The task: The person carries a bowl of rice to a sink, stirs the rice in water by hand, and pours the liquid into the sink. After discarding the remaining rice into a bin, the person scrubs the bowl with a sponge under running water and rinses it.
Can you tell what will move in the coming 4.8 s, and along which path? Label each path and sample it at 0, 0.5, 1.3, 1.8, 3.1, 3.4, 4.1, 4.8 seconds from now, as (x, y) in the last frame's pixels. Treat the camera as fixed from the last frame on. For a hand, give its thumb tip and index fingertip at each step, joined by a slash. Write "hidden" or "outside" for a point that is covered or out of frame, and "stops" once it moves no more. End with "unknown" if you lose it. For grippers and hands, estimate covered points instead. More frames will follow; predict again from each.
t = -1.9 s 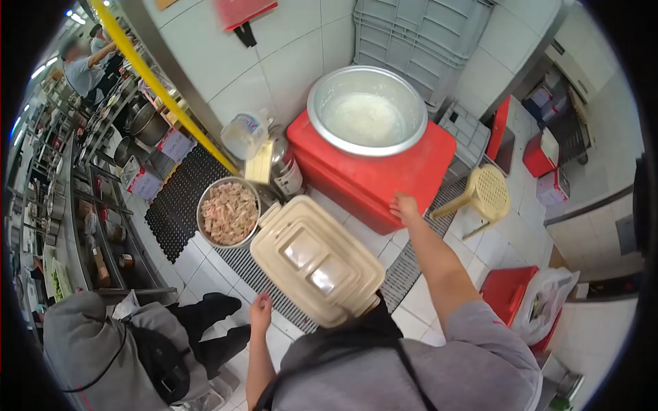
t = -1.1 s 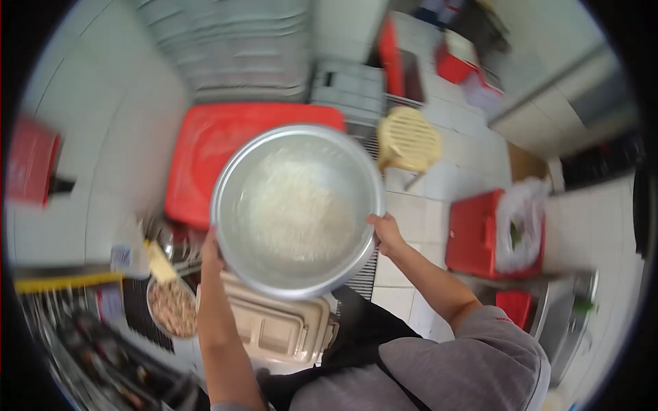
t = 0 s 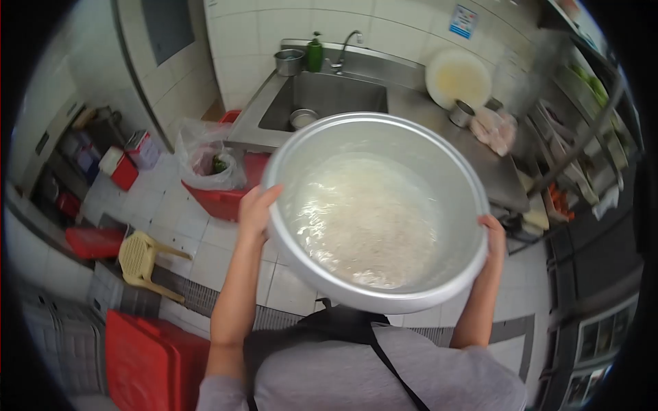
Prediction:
large metal bowl of rice: (375, 212) (437, 140) (436, 131) (446, 146) (448, 147) (451, 151) (415, 86) (424, 109)
blue and green sponge: hidden hidden (294, 49) hidden (295, 67) (296, 63) (297, 59) (299, 55)
left hand: (279, 186)/(285, 185) (395, 123)/(389, 126) (283, 61)/(283, 62) (334, 120)/(335, 121) (286, 71)/(286, 74) (290, 72)/(289, 76) (411, 83)/(421, 66) (405, 83)/(402, 80)
right hand: (480, 219)/(478, 217) (503, 181)/(496, 181) (484, 154)/(492, 161) (483, 152)/(488, 160) (488, 158)/(493, 162) (489, 160)/(493, 166) (411, 72)/(413, 73) (405, 116)/(407, 118)

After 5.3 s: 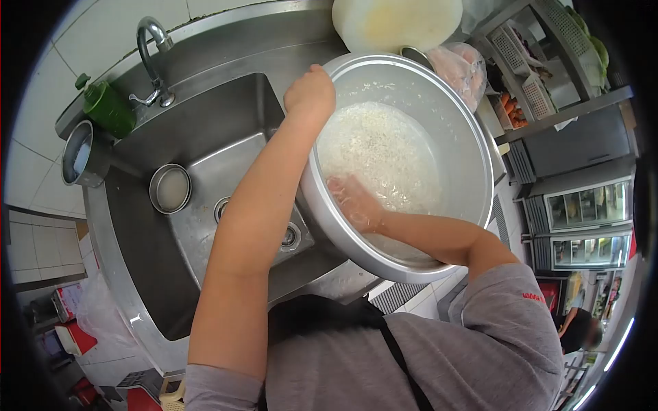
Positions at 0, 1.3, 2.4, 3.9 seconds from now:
left hand: (318, 89)/(312, 79) (320, 88)/(312, 79) (336, 79)/(308, 75) (315, 105)/(307, 92)
right hand: (334, 208)/(319, 191) (352, 132)/(355, 122) (335, 133)/(336, 132) (326, 142)/(327, 128)

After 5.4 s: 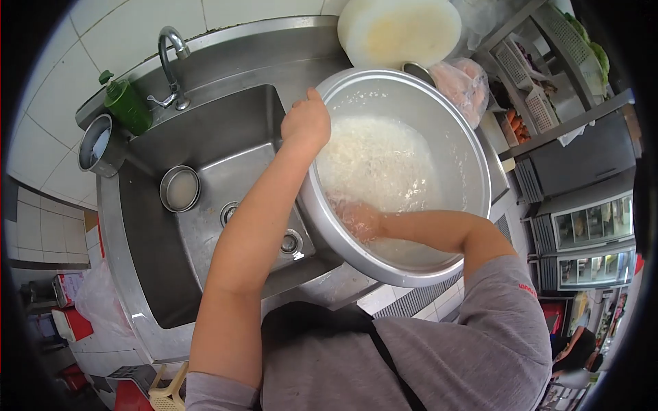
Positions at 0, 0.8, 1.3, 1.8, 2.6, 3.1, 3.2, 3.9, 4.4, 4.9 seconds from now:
large metal bowl of rice: (395, 178) (400, 179) (397, 174) (391, 169) (381, 165) (383, 163) (382, 162) (384, 162) (391, 184) (390, 180)
left hand: (314, 114)/(307, 101) (325, 115)/(308, 99) (324, 107)/(309, 91) (313, 108)/(297, 89) (304, 115)/(291, 89) (305, 116)/(291, 92) (305, 113)/(291, 92) (307, 121)/(291, 107) (315, 138)/(299, 128) (317, 132)/(306, 126)
right hand: (334, 223)/(323, 207) (308, 169)/(313, 145) (381, 91)/(398, 104) (351, 93)/(358, 95) (358, 171)/(353, 157) (356, 178)/(353, 162) (351, 166)/(348, 151) (362, 127)/(372, 121) (368, 245)/(347, 234) (354, 148)/(361, 139)

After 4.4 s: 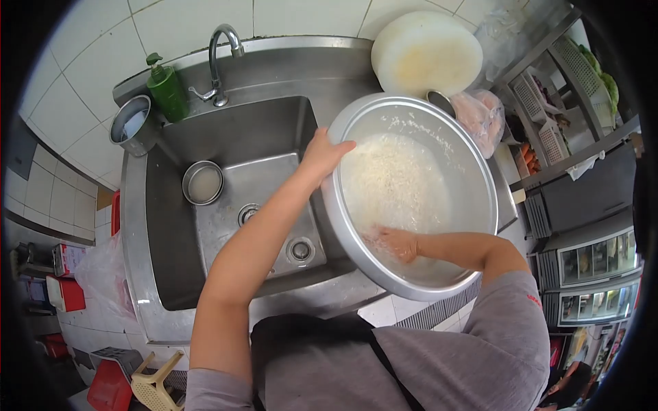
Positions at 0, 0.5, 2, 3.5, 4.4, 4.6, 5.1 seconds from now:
left hand: (348, 147)/(333, 137) (348, 143)/(339, 137) (352, 145)/(343, 138) (359, 149)/(355, 143) (364, 148)/(354, 141) stops
right hand: (381, 255)/(363, 243) (376, 165)/(383, 158) (387, 177)/(390, 176) (423, 186)/(426, 177) (427, 182)/(427, 181) (423, 181)/(424, 173) (417, 172)/(418, 171)

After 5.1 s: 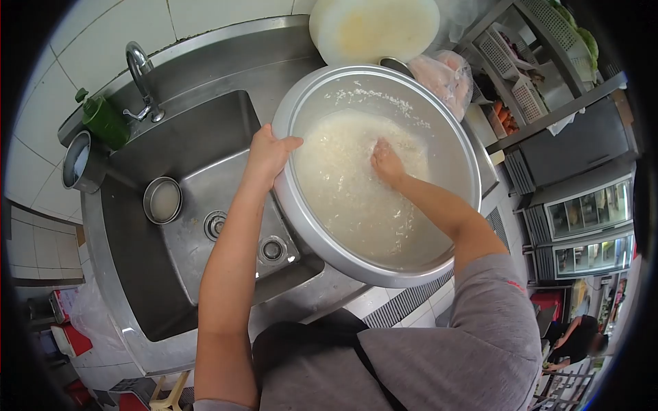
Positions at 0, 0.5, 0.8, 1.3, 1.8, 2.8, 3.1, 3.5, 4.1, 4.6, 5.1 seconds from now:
large metal bowl of rice: (376, 176) (378, 176) (379, 178) (383, 196) (376, 195) (378, 195) (378, 196) (378, 194) stops
left hand: (299, 139)/(290, 129) (298, 138)/(289, 129) (299, 164)/(287, 156) (295, 171)/(271, 153) (293, 124)/(276, 122) (293, 124)/(275, 117) (296, 123)/(277, 114) (295, 120)/(276, 113) (295, 122)/(278, 109) (294, 115)/(281, 110) (294, 116)/(278, 110)
right hand: (378, 150)/(379, 148) (362, 133)/(366, 125) (307, 166)/(305, 152) (314, 232)/(308, 216) (365, 177)/(367, 166) (345, 237)/(330, 222) (400, 176)/(399, 167) (368, 274)/(367, 270) (378, 94)/(396, 102) (309, 133)/(300, 138) (294, 168)/(284, 170)

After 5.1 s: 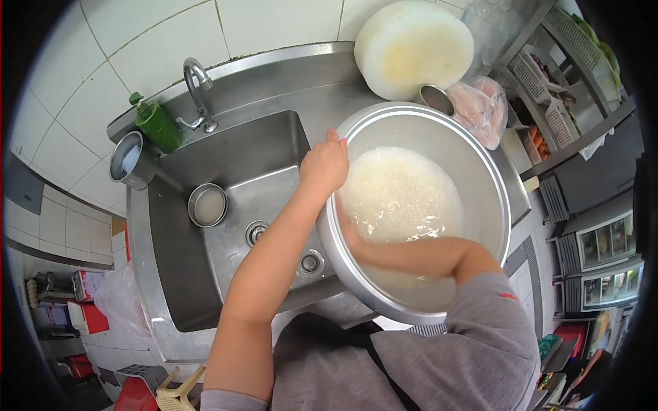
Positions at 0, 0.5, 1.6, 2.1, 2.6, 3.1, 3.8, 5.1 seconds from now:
large metal bowl of rice: (413, 213) (413, 213) (414, 213) (408, 210) (409, 214) (414, 220) (414, 217) (427, 229)
right hand: (340, 189)/(330, 189) (431, 133)/(441, 142) (349, 197)/(335, 198) (418, 163)/(404, 156) (458, 177)/(443, 170) (341, 231)/(341, 235) (341, 176)/(327, 176) (416, 293)/(405, 291)

